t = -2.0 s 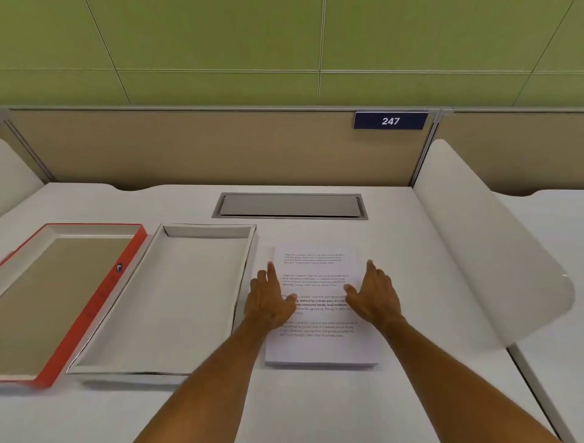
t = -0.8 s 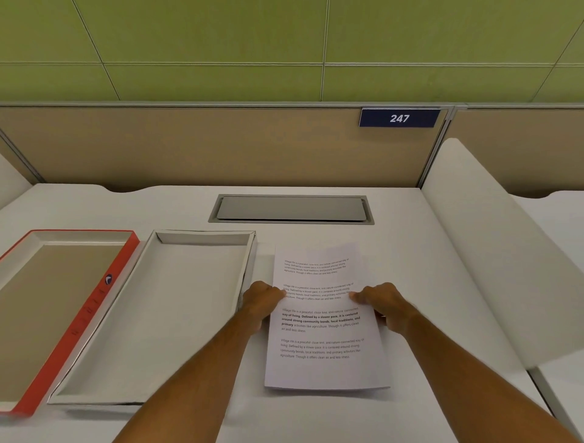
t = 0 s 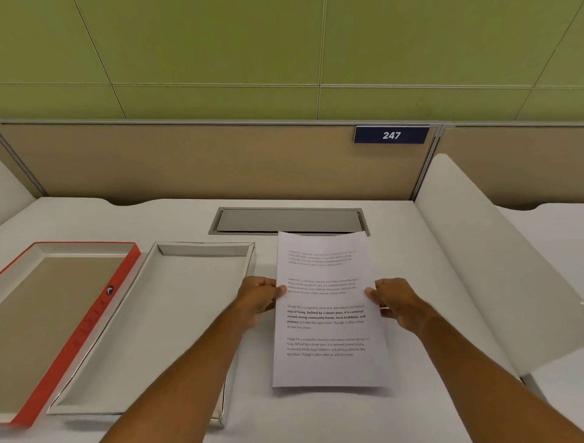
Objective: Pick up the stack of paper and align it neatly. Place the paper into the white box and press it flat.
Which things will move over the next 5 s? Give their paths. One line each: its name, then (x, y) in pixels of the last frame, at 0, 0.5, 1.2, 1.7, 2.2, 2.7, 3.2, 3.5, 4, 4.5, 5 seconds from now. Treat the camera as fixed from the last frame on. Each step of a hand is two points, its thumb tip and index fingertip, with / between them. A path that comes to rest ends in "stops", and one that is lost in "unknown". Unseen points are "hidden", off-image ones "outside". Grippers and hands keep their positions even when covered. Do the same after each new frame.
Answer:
stack of printed white paper: (326, 304) (328, 268) (331, 273) (332, 277) (331, 276) (328, 276) (327, 276) (326, 272) (288, 263) (211, 280) (182, 306)
left hand: (285, 291)/(283, 289) (281, 263)/(274, 256) (280, 247)/(274, 238) (297, 227)/(287, 208) (279, 241)/(275, 229) (277, 248)/(273, 238) (279, 273)/(274, 263) (275, 269)/(271, 260) (229, 255)/(225, 249) (160, 269)/(160, 269) (141, 293)/(132, 293)
right hand: (366, 292)/(366, 293) (377, 268)/(375, 262) (380, 258)/(381, 250) (372, 219)/(374, 217) (377, 252)/(375, 231) (377, 261)/(377, 248) (371, 282)/(369, 268) (374, 274)/(373, 266) (341, 253)/(337, 249) (252, 270)/(261, 278) (220, 298)/(228, 299)

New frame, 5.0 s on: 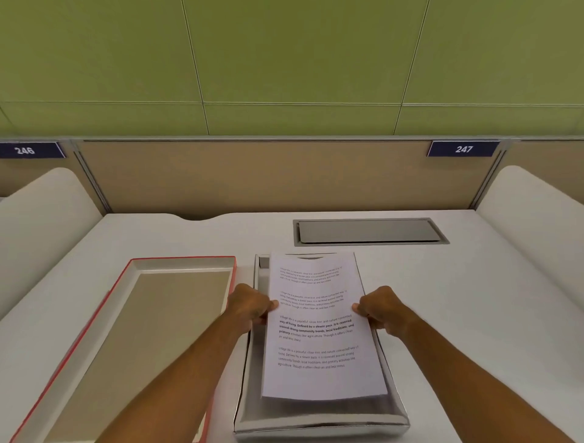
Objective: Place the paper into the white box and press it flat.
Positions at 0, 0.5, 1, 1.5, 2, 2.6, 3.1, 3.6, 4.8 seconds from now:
stack of printed white paper: (318, 317) (313, 324) stops
left hand: (277, 306)/(267, 305) (278, 309)/(264, 306) (281, 284)/(265, 299) (270, 272)/(270, 306) (275, 280)/(276, 304) (292, 406)/(275, 329) (280, 400)/(272, 329) (294, 331)/(283, 346) (307, 338)/(270, 294)
right hand: (354, 308)/(359, 308) (345, 307)/(352, 304) (337, 300)/(350, 305) (348, 274)/(343, 297) (347, 288)/(336, 309) (351, 411)/(345, 334) (352, 393)/(343, 331) (328, 350)/(341, 327) (318, 335)/(339, 283)

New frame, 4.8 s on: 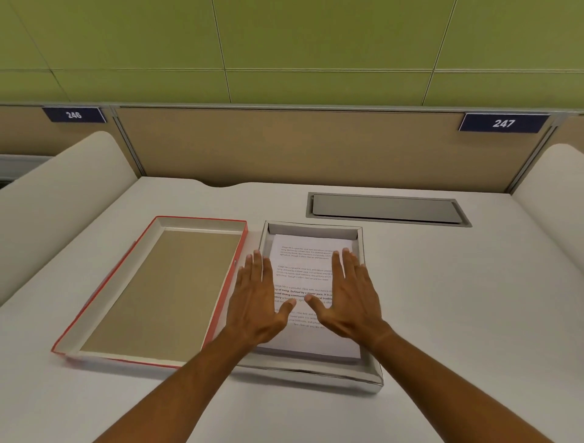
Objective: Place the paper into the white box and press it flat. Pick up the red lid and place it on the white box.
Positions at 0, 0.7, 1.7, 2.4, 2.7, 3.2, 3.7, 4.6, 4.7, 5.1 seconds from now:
red box lid: (171, 286) (171, 286) (171, 286) (171, 286) (171, 286) (171, 286) (167, 287) (224, 223) (234, 230) (293, 257)
left hand: (295, 296)/(265, 252) (285, 287)/(256, 243) (267, 260)/(250, 221) (266, 260)/(249, 220) (262, 268)/(244, 225) (239, 296)/(218, 251) (215, 294)/(211, 290) (133, 191)/(148, 192) (145, 208)/(159, 210) (224, 247)/(225, 255)
right hand: (304, 293)/(335, 250) (297, 273)/(318, 233) (278, 250)/(289, 242) (272, 248)/(294, 220) (258, 262)/(289, 227) (237, 287)/(270, 242) (229, 282)/(269, 240) (273, 243)/(261, 247) (286, 248)/(279, 250) (351, 261)/(350, 266)

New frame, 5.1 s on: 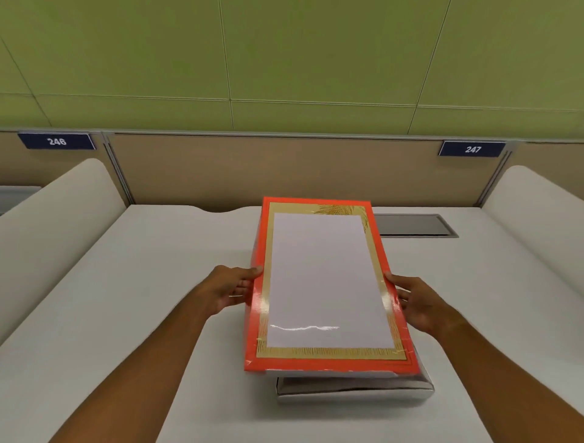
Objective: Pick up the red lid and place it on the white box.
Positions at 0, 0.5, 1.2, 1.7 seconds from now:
red box lid: (325, 276) (345, 299) (342, 303) (339, 307)
left hand: (265, 271)/(261, 280) (293, 293)/(282, 303) (289, 296)/(281, 306) (283, 300)/(278, 302)
right hand: (386, 275)/(380, 280) (401, 297)/(398, 307) (395, 297)/(397, 306) (397, 298)/(397, 301)

